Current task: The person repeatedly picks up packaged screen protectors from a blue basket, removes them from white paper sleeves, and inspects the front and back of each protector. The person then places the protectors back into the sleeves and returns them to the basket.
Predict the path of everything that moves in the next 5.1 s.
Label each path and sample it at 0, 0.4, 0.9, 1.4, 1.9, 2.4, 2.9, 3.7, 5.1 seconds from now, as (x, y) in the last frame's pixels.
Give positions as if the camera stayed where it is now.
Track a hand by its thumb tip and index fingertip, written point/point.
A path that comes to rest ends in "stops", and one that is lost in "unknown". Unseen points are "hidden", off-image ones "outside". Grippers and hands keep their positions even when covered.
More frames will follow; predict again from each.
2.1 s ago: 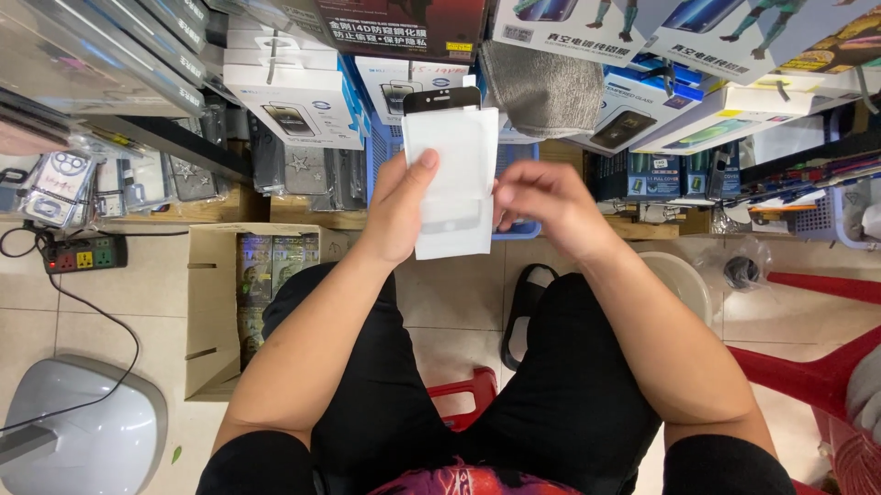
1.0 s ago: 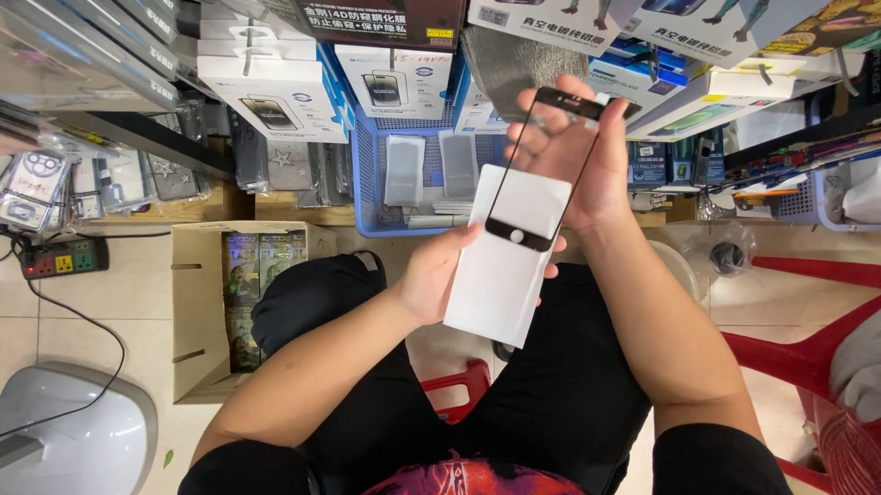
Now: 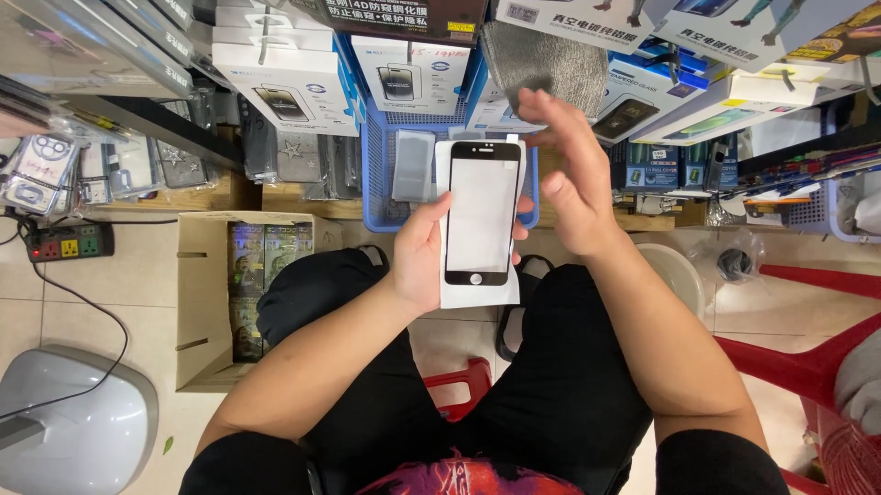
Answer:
clear screen protector with black border: (482, 213) (473, 214) (429, 186) (415, 176) (462, 208) (410, 177) (430, 184) (475, 225) (487, 230)
white paper sleeve: (479, 224) (472, 221) (427, 189) (412, 178) (460, 209) (405, 180) (419, 184) (465, 224) (474, 234)
left hand: (452, 191)/(516, 183) (444, 188)/(500, 171) (394, 161)/(453, 143) (376, 151)/(440, 130) (429, 178)/(489, 177) (367, 149)/(435, 138) (386, 159)/(455, 152) (450, 196)/(509, 193) (462, 212)/(507, 211)
right hand: (553, 177)/(537, 100) (508, 214)/(485, 138) (454, 279)/(419, 207) (462, 289)/(426, 214) (493, 230)/(478, 146) (445, 317)/(400, 244) (447, 328)/(396, 272) (526, 224)/(494, 139) (507, 237)/(493, 154)

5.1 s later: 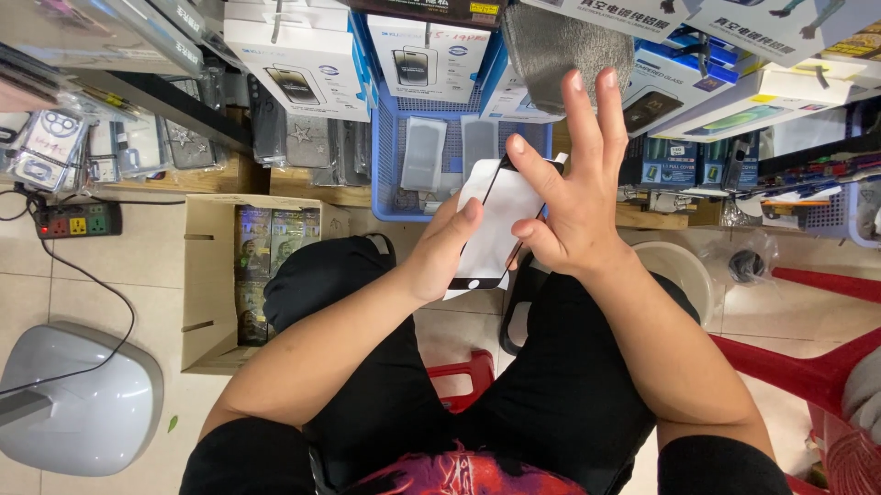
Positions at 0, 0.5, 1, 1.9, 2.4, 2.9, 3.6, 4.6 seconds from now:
clear screen protector with black border: (501, 223) (483, 200) (457, 180) (408, 138) (396, 138) (409, 142) (477, 179) (519, 200)
white paper sleeve: (487, 227) (469, 209) (450, 189) (406, 153) (394, 154) (398, 156) (453, 196) (474, 173)
left hand: (477, 204)/(521, 204) (446, 180)/(509, 167) (422, 148)/(482, 134) (360, 116)/(425, 97) (339, 114)/(366, 68) (362, 120)/(379, 74) (473, 191)/(475, 119) (493, 196)/(479, 118)
right hand: (523, 231)/(513, 143) (532, 215)/(539, 120) (504, 240)/(497, 142) (465, 298)/(425, 226) (490, 274)/(456, 195) (483, 284)/(449, 206) (514, 268)/(470, 194) (554, 166)/(517, 104)

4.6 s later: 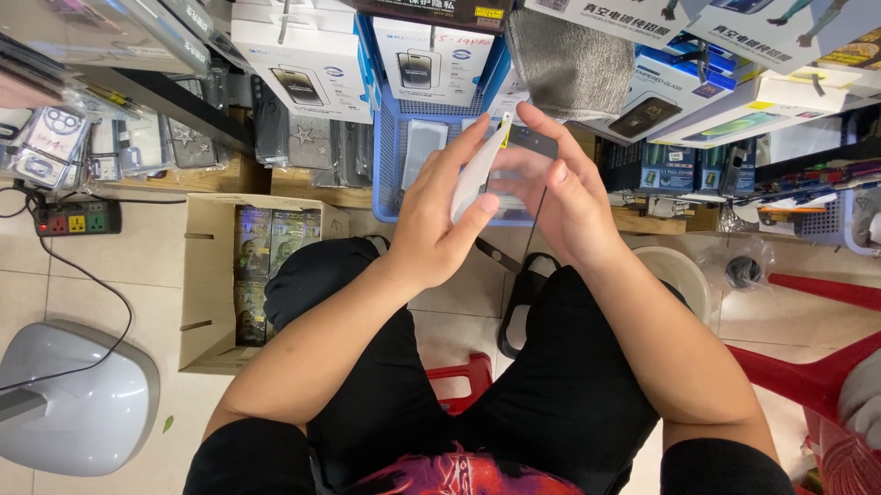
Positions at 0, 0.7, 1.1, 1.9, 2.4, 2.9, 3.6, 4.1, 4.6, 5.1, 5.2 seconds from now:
clear screen protector with black border: (520, 199) (574, 180) (570, 179) (572, 174) (570, 175) (599, 167) (594, 161) (577, 165) (513, 206) (496, 225) (494, 225)
white paper sleeve: (476, 172) (444, 169) (449, 171) (454, 171) (454, 172) (482, 208) (498, 258) (502, 264) (505, 238) (493, 229) (492, 229)
left hand: (495, 195)/(482, 118) (429, 147)/(469, 133) (435, 150)/(473, 136) (438, 156)/(472, 135) (438, 149)/(481, 146) (478, 174)/(483, 152) (519, 238)/(519, 239) (525, 243)/(520, 246) (519, 202)/(515, 209) (510, 188)/(494, 213) (504, 186)/(487, 213)
right hand: (556, 166)/(519, 105) (645, 141)/(565, 97) (642, 138)/(567, 101) (641, 126)/(565, 97) (642, 134)/(566, 105) (674, 134)/(605, 84) (667, 116)/(604, 67) (645, 119)/(577, 79) (569, 166)/(541, 138) (538, 187)/(521, 172) (531, 187)/(519, 180)

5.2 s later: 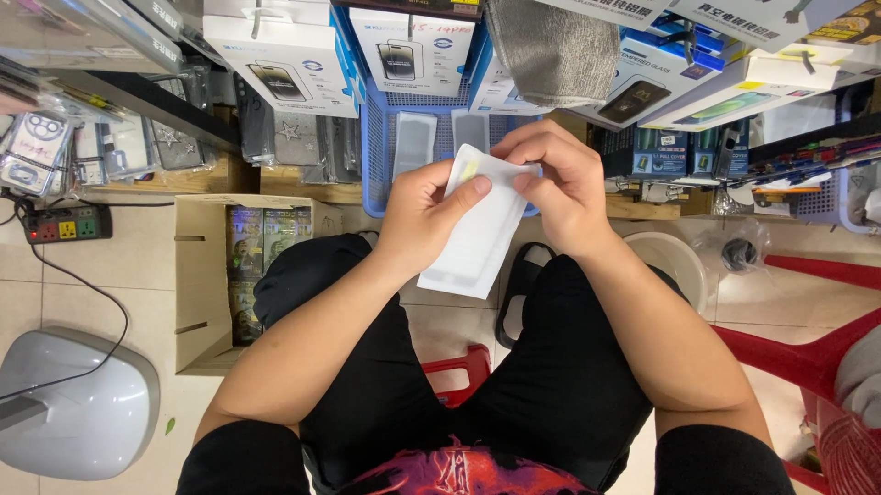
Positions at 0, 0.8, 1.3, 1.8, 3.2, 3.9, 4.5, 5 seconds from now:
clear screen protector with black border: (480, 217) (435, 207) (465, 181) (486, 203) (431, 183) hidden hidden hidden
white paper sleeve: (479, 221) (433, 200) (469, 172) (487, 198) (416, 183) (407, 150) stops
left hand: (490, 177)/(473, 205) (385, 103)/(410, 139) (436, 143)/(431, 170) (473, 164)/(451, 192) (360, 98)/(369, 95) (499, 285)/(496, 273) (489, 343)/(480, 309) (491, 307)/(478, 280)
right hand: (517, 177)/(505, 170) (424, 250)/(423, 265) (423, 229)/(422, 245) (516, 138)/(510, 175) (454, 193)/(458, 204) (430, 163)/(430, 167) (437, 161)/(444, 160) (464, 161)/(499, 144)

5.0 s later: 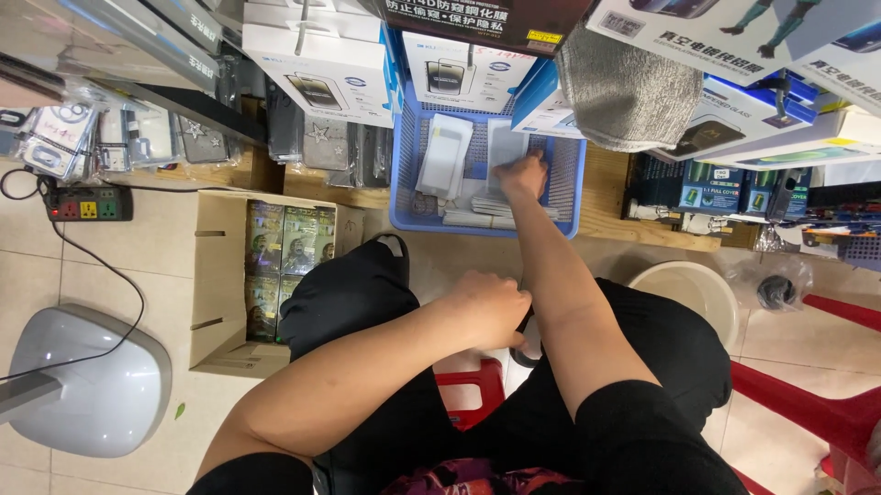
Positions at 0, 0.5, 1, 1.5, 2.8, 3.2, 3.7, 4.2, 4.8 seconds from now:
white paper sleeve: (508, 154) (481, 167) (507, 253) (510, 267) (571, 383) (562, 367) (531, 311) (520, 298) (505, 288)
black screen protector with HD print: hidden hidden hidden hidden (590, 288) (686, 234) (546, 298) (525, 292) (515, 286)
left hand: (524, 344)/(510, 311) (523, 266)/(492, 239) (507, 201)/(529, 167) (509, 229)/(568, 239) (585, 338)/(636, 348) (581, 324)/(628, 326) (528, 232)/(601, 260) (500, 231)/(567, 209) (482, 226)/(544, 199)
right hand: (497, 170)/(536, 155) (478, 173)/(491, 166) (502, 270)/(495, 272) (495, 325)/(491, 332) (683, 253)/(605, 199) (836, 175)/(743, 151) (608, 213)/(546, 208) (636, 291)/(598, 193) (548, 322)/(519, 236)

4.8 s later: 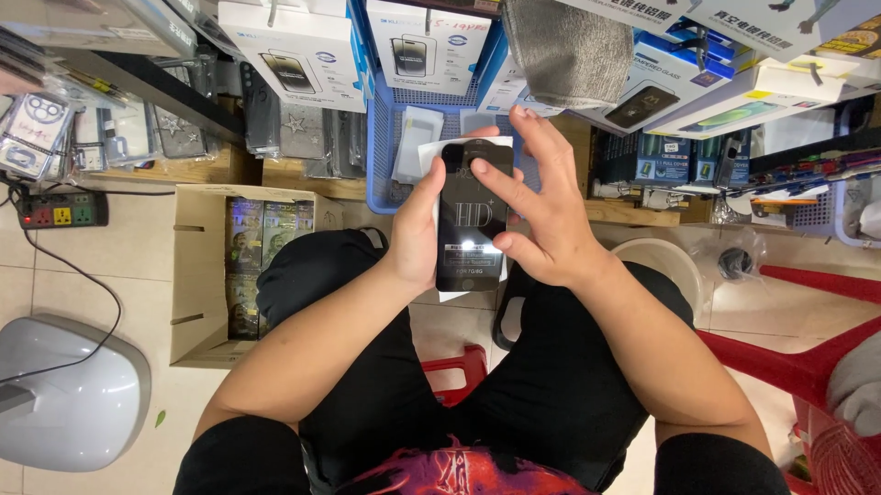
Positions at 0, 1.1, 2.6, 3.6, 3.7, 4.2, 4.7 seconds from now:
white paper sleeve: (465, 219) (457, 212) (434, 193) (460, 223) (468, 227) (470, 233) (459, 222)
black screen protector with HD print: (474, 216) (461, 208) (443, 194) (468, 218) (473, 225) (477, 232) (465, 215)
left hand: (440, 159)/(494, 136) (426, 149)/(477, 126) (400, 134)/(454, 114) (438, 159)/(500, 150) (447, 168)/(501, 154) (458, 174)/(517, 184) (441, 161)/(491, 139)
right hand: (502, 239)/(474, 167) (476, 279)/(434, 219) (450, 333)/(403, 281) (490, 272)/(444, 207) (503, 250)/(463, 184) (530, 228)/(500, 152) (491, 280)/(464, 198)

